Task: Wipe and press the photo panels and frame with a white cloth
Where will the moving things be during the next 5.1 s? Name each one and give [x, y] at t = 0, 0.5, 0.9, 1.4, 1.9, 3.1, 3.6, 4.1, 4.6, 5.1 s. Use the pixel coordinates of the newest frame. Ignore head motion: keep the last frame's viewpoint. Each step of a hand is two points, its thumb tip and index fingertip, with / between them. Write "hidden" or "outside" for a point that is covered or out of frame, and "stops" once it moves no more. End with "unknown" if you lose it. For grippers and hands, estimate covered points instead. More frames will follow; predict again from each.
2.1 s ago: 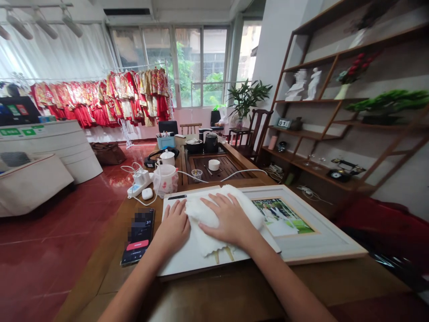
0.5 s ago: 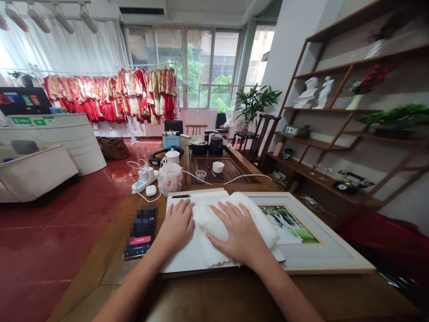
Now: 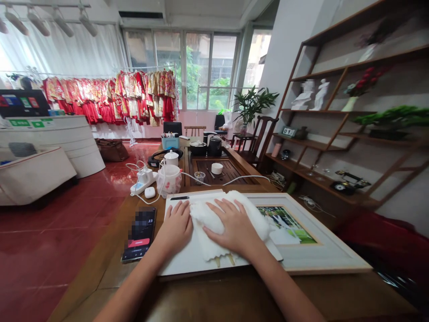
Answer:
white cloth: [229, 224] [235, 237] [232, 229] [230, 224] [238, 241] [234, 226] [234, 228] [241, 243] [236, 226] [241, 238]
right hand: [206, 230]/[208, 205] [211, 245]/[211, 216] [208, 235]/[209, 208] [206, 230]/[209, 205] [211, 251]/[212, 220] [210, 233]/[211, 207] [209, 234]/[211, 208] [215, 251]/[214, 220] [211, 229]/[212, 205] [215, 243]/[214, 215]

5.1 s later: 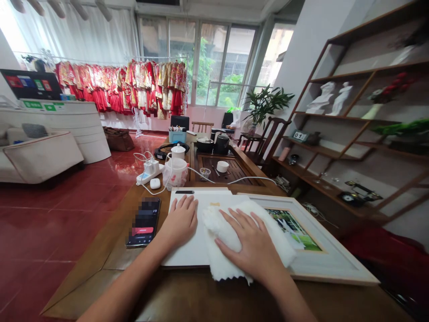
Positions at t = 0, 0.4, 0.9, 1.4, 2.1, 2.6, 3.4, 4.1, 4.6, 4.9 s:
white cloth: [246, 237] [242, 226] [242, 228] [248, 240] [243, 230] [240, 221] [240, 221] [243, 224] [251, 239] [246, 232]
right hand: [220, 239]/[220, 212] [216, 228]/[220, 204] [216, 228]/[219, 205] [221, 242]/[222, 214] [218, 233]/[220, 207] [215, 221]/[218, 200] [216, 222]/[218, 200] [219, 225]/[221, 203] [224, 243]/[224, 214] [220, 231]/[222, 207]

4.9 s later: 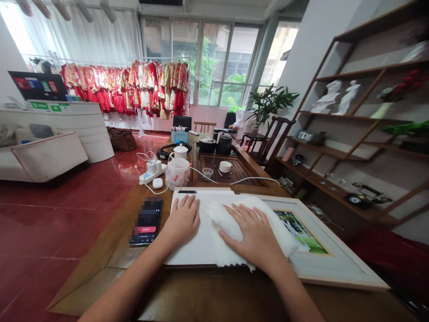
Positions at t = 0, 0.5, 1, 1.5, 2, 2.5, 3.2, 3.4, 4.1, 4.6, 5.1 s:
white cloth: [249, 233] [255, 241] [244, 220] [253, 241] [246, 223] [251, 233] [254, 241] [249, 229] [252, 240] [245, 220] [249, 229]
right hand: [223, 231]/[225, 208] [227, 244]/[227, 215] [219, 219]/[222, 199] [225, 243]/[226, 215] [221, 225]/[223, 202] [224, 233]/[225, 209] [227, 242]/[227, 216] [222, 229]/[224, 206] [226, 240]/[226, 213] [220, 222]/[223, 201] [223, 229]/[224, 206]

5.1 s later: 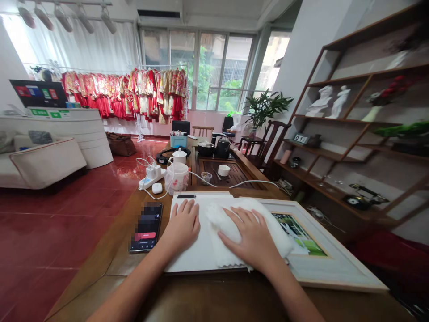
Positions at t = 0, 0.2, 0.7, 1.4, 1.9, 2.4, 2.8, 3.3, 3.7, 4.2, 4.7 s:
white cloth: [248, 233] [243, 225] [251, 239] [249, 235] [243, 224] [253, 245] [242, 223] [250, 241] [243, 226] [252, 244] [242, 223]
right hand: [222, 233]/[223, 210] [219, 225]/[222, 205] [223, 241]/[224, 215] [222, 238]/[223, 213] [218, 225]/[220, 205] [225, 245]/[224, 219] [217, 223]/[219, 204] [223, 242]/[224, 217] [218, 226]/[220, 206] [224, 245]/[224, 218] [217, 224]/[219, 203]

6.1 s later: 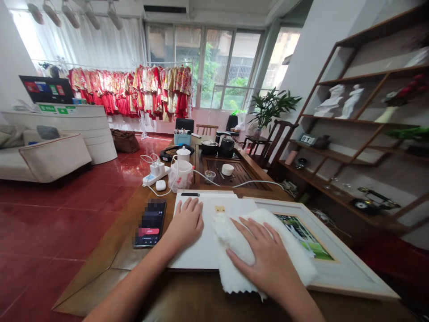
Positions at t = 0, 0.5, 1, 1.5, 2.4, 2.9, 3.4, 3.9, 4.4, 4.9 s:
white cloth: [260, 250] [250, 222] [257, 235] [259, 236] [258, 238] [250, 223] [262, 246] [252, 226] [258, 234] [259, 237]
right hand: [232, 250]/[231, 222] [224, 224]/[228, 203] [227, 234]/[230, 210] [228, 237]/[232, 212] [228, 236]/[232, 212] [223, 222]/[227, 202] [231, 244]/[234, 218] [224, 224]/[230, 204] [228, 231]/[231, 209] [228, 235]/[232, 212]

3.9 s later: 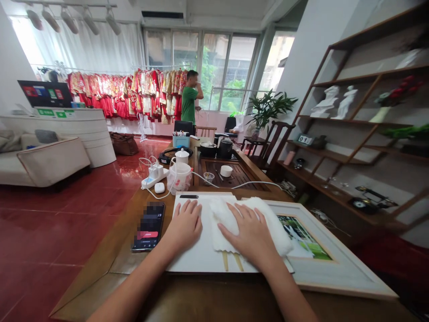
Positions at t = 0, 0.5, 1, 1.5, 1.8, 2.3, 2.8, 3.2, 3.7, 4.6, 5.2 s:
white cloth: [250, 227] [256, 235] [257, 238] [248, 224] [256, 237] [248, 223] [261, 248] [248, 219] [267, 252] [266, 253] [259, 235]
right hand: [223, 226]/[228, 205] [226, 233]/[229, 211] [227, 237]/[230, 213] [222, 223]/[226, 204] [226, 236]/[229, 212] [222, 224]/[226, 204] [231, 247]/[233, 221] [224, 219]/[228, 201] [236, 250]/[238, 223] [234, 251]/[236, 223] [229, 233]/[233, 211]

